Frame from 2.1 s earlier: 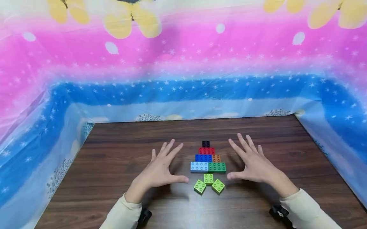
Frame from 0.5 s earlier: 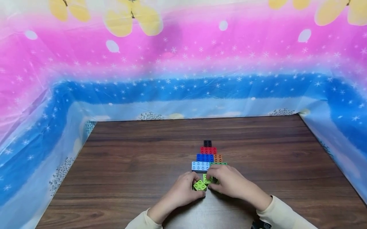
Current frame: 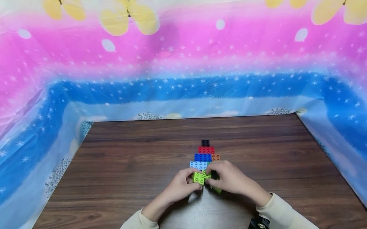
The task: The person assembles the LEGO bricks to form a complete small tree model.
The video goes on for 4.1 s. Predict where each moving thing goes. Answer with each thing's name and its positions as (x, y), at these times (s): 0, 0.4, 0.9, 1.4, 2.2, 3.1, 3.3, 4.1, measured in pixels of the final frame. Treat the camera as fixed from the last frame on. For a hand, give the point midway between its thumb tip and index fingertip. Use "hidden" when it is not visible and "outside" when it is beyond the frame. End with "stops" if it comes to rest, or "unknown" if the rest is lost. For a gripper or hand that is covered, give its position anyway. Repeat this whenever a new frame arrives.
small lime green brick: (199, 178) (199, 177) (200, 177) (198, 178) (198, 179) (199, 181) (199, 182) (199, 187)
small lime green brick: (207, 176) (208, 170) (203, 170) (202, 172) (201, 174) (201, 176) (201, 177) (201, 180)
small lime green brick: (218, 189) (218, 189) (218, 189) (218, 189) (218, 189) (217, 185) (216, 186) (204, 174)
right hand: (201, 176) (202, 168) (201, 167) (200, 170) (199, 172) (211, 185) (212, 189) (203, 173)

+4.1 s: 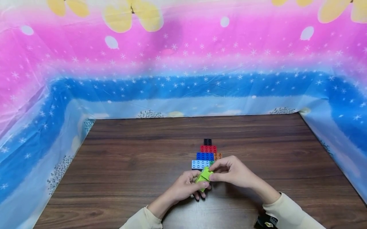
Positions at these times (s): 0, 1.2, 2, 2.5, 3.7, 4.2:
right hand: (205, 172) (203, 174) (202, 174) (200, 162) stops

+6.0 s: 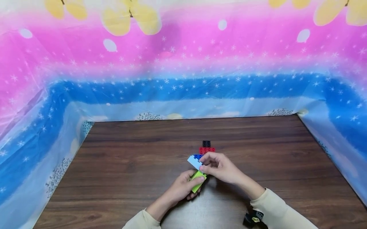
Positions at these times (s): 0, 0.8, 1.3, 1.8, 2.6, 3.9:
long dark green brick: hidden hidden (215, 167) (217, 182) (210, 169) (209, 171)
right hand: (196, 163) (197, 164) (212, 168) (214, 182) (208, 167) (207, 169)

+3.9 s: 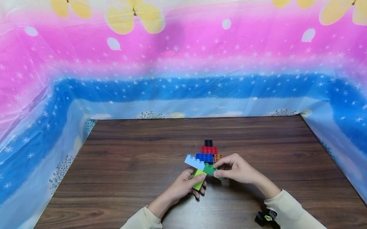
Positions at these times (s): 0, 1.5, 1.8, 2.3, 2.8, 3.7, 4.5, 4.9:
small lime green brick: (197, 186) (194, 191) (194, 192) stops
small lime green brick: (199, 180) (197, 185) stops
small lime green brick: (201, 174) (201, 181) stops
long dark green brick: (212, 171) (213, 177) (213, 178) (213, 179) (213, 179) (213, 180) stops
long dark blue brick: (205, 157) (204, 159) (202, 159) (204, 165) (202, 158) (199, 162) (196, 164) (196, 165)
right hand: (209, 169) (203, 158) (199, 160) (200, 167) (200, 159) (200, 163) (198, 164) (198, 165)

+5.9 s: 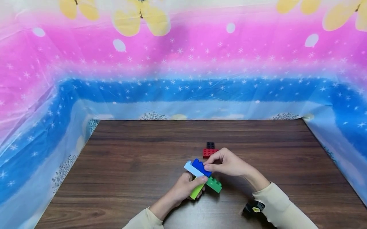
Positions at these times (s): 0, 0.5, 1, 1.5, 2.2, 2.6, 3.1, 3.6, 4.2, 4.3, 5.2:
small lime green brick: (198, 183) (197, 180) (195, 178) (195, 177) (195, 178) (195, 177) (194, 177) (195, 178) (194, 177) (193, 177) (199, 179)
long dark green brick: (213, 184) (213, 183) (211, 177) (211, 178) (211, 178) (211, 178) (211, 178) (211, 180) (210, 179) (210, 179) (211, 176)
small orange brick: hidden hidden (219, 162) (220, 162) (215, 164) (213, 167) (211, 169) (212, 171) (210, 170) (210, 171) (212, 168)
right hand: (201, 166) (200, 165) (212, 157) (216, 164) (213, 162) (210, 166) (208, 168) (209, 169) (207, 169) (207, 169) (208, 154)

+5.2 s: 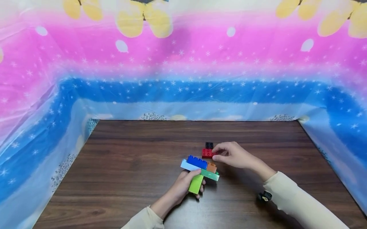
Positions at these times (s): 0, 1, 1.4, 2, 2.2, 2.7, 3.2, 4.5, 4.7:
long red brick: (209, 153) (209, 154) (209, 154) (208, 153) (207, 154) (204, 159) stops
right hand: (208, 154) (206, 155) (206, 155) (205, 153) (205, 154) (203, 158) stops

